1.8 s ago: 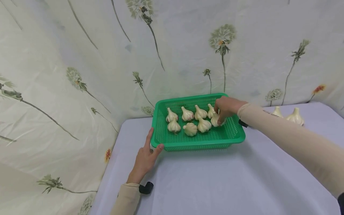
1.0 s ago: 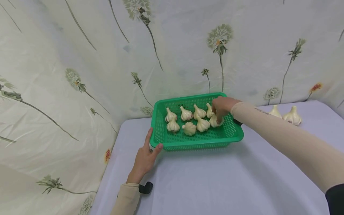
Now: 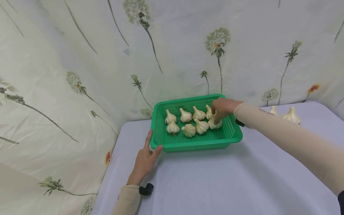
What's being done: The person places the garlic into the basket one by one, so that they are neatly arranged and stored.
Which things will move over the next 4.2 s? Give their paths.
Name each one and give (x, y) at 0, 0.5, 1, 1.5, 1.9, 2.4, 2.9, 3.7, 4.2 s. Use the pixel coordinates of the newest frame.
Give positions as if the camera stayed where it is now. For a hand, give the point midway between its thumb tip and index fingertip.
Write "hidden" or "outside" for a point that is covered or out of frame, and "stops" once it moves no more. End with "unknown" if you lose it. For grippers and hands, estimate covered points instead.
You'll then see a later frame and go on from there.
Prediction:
white garlic bulb: hidden (252, 119) (252, 119) (251, 119) (251, 120) (249, 114) (247, 96) (208, 111) (190, 131)
right hand: (218, 119) (236, 108) (258, 117) (257, 120) (255, 120) (254, 115) (251, 99) (214, 112) (202, 129)

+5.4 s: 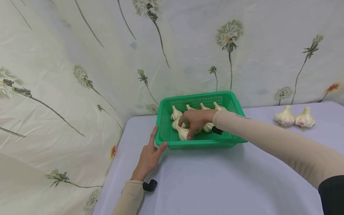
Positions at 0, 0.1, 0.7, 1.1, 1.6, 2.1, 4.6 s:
right hand: (189, 133) (188, 132) (188, 133) (188, 133) (186, 135) (185, 132) (305, 118)

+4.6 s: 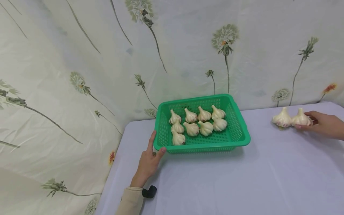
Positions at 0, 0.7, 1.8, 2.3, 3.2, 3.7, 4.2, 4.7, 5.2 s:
white garlic bulb: (301, 119) (303, 111) (250, 108) (222, 108) (198, 130) (195, 136) (194, 138) stops
right hand: (304, 119) (305, 111) (253, 108) (228, 108) (204, 127) (207, 134) (201, 138) stops

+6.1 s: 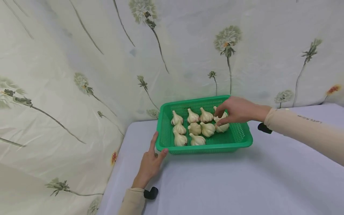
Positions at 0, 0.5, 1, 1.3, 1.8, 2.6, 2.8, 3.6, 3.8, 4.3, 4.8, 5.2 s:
white garlic bulb: (285, 120) (285, 120) (285, 120) (285, 120) (285, 120) (284, 120) (285, 119) (268, 108) (260, 108) (244, 110) (231, 116) (219, 119)
right hand: (221, 122) (277, 103) (311, 110) (303, 115) (298, 120) (291, 120) (291, 118) (274, 109) (267, 109) (251, 111) (236, 117) (226, 120)

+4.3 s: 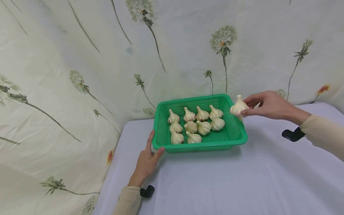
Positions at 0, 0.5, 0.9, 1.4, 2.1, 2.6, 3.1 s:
white garlic bulb: (239, 107) (226, 113) (215, 117) (209, 126) (208, 136) (208, 137) hidden
right hand: (246, 110) (232, 115) (222, 118) (216, 126) (216, 135) (216, 136) unknown

